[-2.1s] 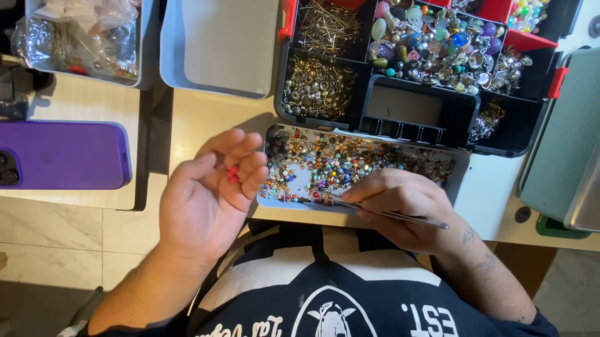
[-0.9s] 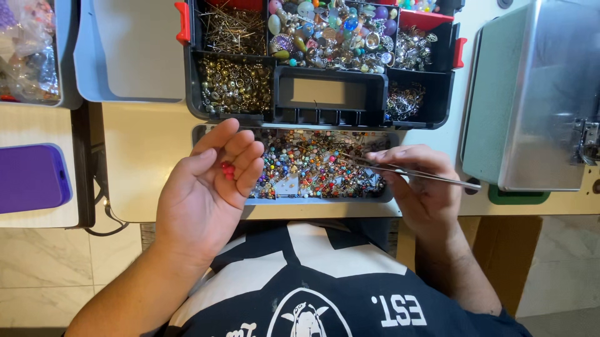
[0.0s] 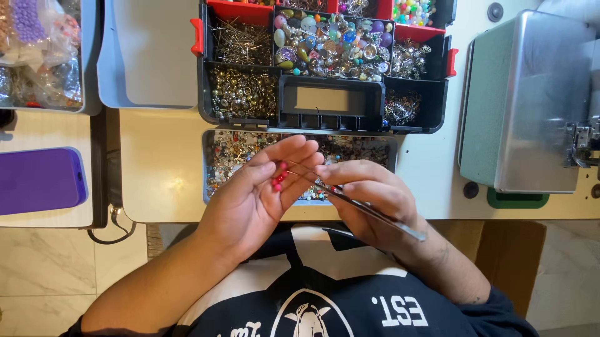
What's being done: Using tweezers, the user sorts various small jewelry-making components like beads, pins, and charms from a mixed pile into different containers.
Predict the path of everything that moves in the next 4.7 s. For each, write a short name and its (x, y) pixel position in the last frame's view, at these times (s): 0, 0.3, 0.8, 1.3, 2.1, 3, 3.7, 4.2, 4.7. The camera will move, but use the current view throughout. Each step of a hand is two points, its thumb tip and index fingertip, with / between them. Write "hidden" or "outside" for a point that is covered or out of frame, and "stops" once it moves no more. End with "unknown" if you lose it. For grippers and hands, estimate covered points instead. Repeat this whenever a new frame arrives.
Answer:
metal tweezers: (354, 202) (412, 181) (390, 189) (437, 194) (392, 203) (385, 188) (341, 197) (352, 190) (357, 209)
handful of red, pink and blue beads: (279, 178) (252, 167) (244, 166) (297, 173) (221, 176) (230, 176) (182, 176) (186, 178) (189, 178)
left hand: (275, 167)/(301, 141) (239, 158)/(256, 127) (229, 158)/(242, 129) (287, 156)/(317, 139) (195, 149)/(216, 128) (214, 160)/(241, 135) (165, 166)/(184, 137) (166, 168)/(193, 142) (168, 168)/(196, 143)
right hand: (334, 200)/(349, 191) (394, 178)/(415, 170) (367, 181)/(377, 176) (412, 188)/(439, 184) (368, 195)/(371, 191) (352, 188)/(359, 178) (321, 192)/(320, 191) (327, 189)/(329, 187) (341, 208)/(342, 205)

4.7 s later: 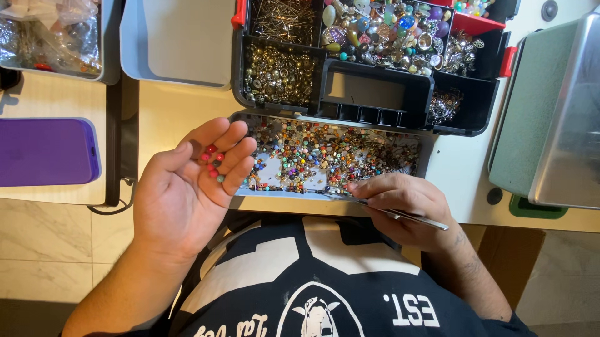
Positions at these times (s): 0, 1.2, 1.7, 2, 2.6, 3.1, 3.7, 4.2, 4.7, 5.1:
metal tweezers: (386, 210) (387, 209) (387, 209) (385, 209) (399, 215) (377, 181) (375, 179) (359, 170) stops
handful of red, pink and blue beads: (213, 162) (216, 164) (221, 167) (224, 170) (276, 176) (184, 153) (225, 167) stops
left hand: (192, 149)/(222, 125) (194, 152)/(226, 129) (200, 153)/(231, 132) (204, 155)/(237, 135) (262, 160)/(297, 139) (154, 145)/(178, 106) (204, 155)/(236, 128) (201, 156)/(231, 129) (202, 158)/(233, 131) (204, 155)/(236, 128)
right hand: (369, 207)/(371, 204) (370, 208)/(372, 204) (371, 207)/(370, 203) (367, 208)/(370, 204) (370, 209)/(383, 205) (345, 171)/(356, 173) (344, 166)/(351, 169) (331, 162)/(339, 165) stops

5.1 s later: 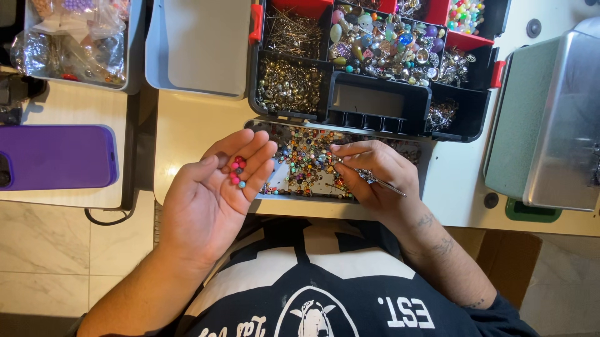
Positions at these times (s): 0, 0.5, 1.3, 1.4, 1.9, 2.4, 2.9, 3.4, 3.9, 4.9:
metal tweezers: (364, 174) (359, 203) (390, 202) (393, 204) (379, 203) (378, 203) (388, 199) (403, 183) (383, 178) (383, 187)
handful of red, pink and blue beads: (236, 172) (269, 172) (233, 164) (231, 164) (232, 163) (243, 169) (288, 169) (255, 161) (259, 161) (291, 170)
left hand: (218, 160)/(247, 134) (256, 157)/(289, 134) (220, 151)/(236, 124) (221, 151)/(233, 122) (213, 151)/(235, 123) (224, 159)/(251, 132) (275, 150)/(307, 131) (242, 135)/(257, 127) (241, 143)/(266, 126) (281, 153)/(311, 136)
right hand: (337, 166)/(344, 167) (336, 206)/(344, 196) (359, 193)/(369, 192) (362, 194)/(371, 194) (356, 195)/(360, 193) (356, 194)/(359, 194) (368, 200)/(381, 192) (372, 176)/(383, 175) (356, 169)/(363, 170) (363, 190)/(378, 178)

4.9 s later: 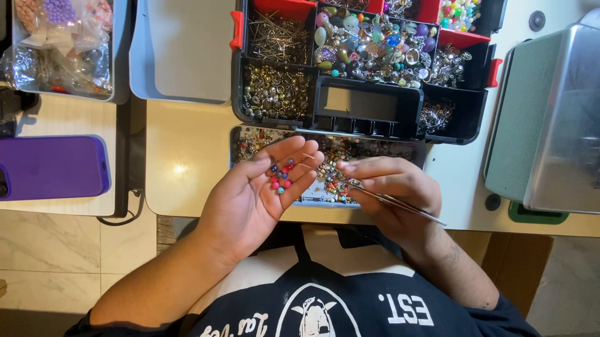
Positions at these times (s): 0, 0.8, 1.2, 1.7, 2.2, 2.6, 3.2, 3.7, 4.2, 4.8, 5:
metal tweezers: (373, 194) (402, 193) (392, 203) (399, 202) (404, 207) (397, 197) (414, 176) (415, 176) (414, 176) (349, 213) (343, 204)
handful of red, pink and blue beads: (280, 177) (250, 172) (251, 173) (257, 179) (254, 178) (253, 179) (249, 179) (246, 181) (245, 184) (239, 179) (200, 171)
left hand: (270, 160)/(300, 142) (231, 145)/(263, 125) (235, 155)/(254, 132) (244, 160)/(268, 140) (240, 163)/(263, 141) (240, 164)/(263, 144) (233, 164)/(258, 148) (230, 165)/(257, 154) (229, 168)/(256, 154) (228, 164)/(255, 137) (184, 158)/(206, 128)
right hand: (353, 197)/(367, 185) (371, 187)/(383, 187) (362, 198)/(372, 197) (370, 197)/(381, 197) (373, 204)/(384, 202) (369, 194)/(375, 190) (388, 166)/(399, 168) (389, 165)/(401, 169) (390, 164)/(399, 169) (316, 210)/(328, 202) (311, 199)/(320, 195)

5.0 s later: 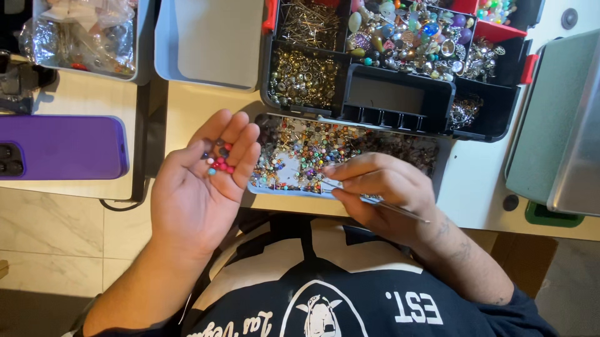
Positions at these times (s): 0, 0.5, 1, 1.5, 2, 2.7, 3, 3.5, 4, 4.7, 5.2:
metal tweezers: (367, 198) (326, 195) (343, 203) (338, 192) (340, 192) (368, 183) (367, 185) (365, 188) (356, 197) (419, 189) (417, 162)
handful of red, pink and blue beads: (219, 159) (223, 160) (239, 165) (223, 161) (230, 161) (231, 166) (231, 164) (228, 169) (234, 170) (251, 180) (235, 178)
left hand: (205, 145)/(227, 115) (209, 145)/(232, 120) (226, 152)/(255, 127) (211, 147)/(232, 119) (215, 146)/(241, 118) (227, 151)/(239, 123) (227, 148)/(238, 122) (210, 149)/(243, 130) (219, 153)/(251, 133) (241, 162)/(271, 139) (238, 162)/(240, 129)
right hand: (334, 192)/(345, 188) (308, 195)/(312, 189) (315, 203)/(327, 198) (316, 191)/(323, 189) (319, 185)/(328, 190) (350, 184)/(361, 174) (345, 183)/(337, 178) (347, 187)/(358, 183) (338, 197)/(348, 192) (389, 185)/(386, 188) (384, 163)/(402, 148)

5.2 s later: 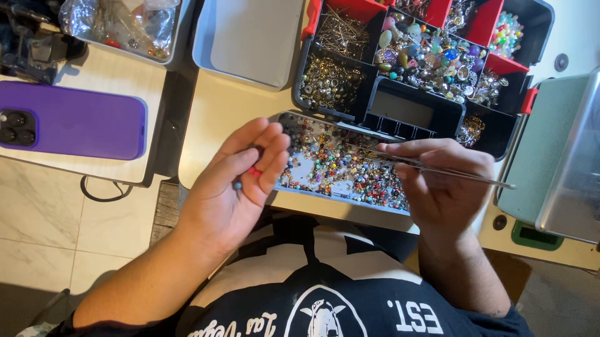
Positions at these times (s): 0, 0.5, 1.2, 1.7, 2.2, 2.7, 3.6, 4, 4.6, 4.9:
metal tweezers: (433, 169) (395, 172) (389, 178) (391, 180) (384, 180) (382, 179) (423, 193) (439, 178) (405, 188) (405, 183)
handful of red, pink and blue beads: (252, 171) (246, 164) (254, 164) (251, 165) (252, 166) (249, 168) (266, 171) (264, 169) (243, 162) (235, 166)
left hand: (256, 155)/(262, 124) (233, 145)/(258, 129) (243, 146)/(272, 131) (240, 148)/(272, 131) (241, 148)/(273, 134) (240, 150)/(272, 135) (259, 154)/(289, 136) (262, 152)/(287, 132) (231, 142)/(258, 121) (230, 155)/(238, 130)
right hand: (401, 169)/(420, 156) (371, 172)/(387, 162) (368, 175)/(377, 170) (369, 180)/(381, 171) (363, 180)/(376, 174) (361, 178)/(372, 171) (392, 189)/(408, 186) (408, 177)/(421, 169) (378, 185)/(391, 179) (375, 179)/(393, 172)

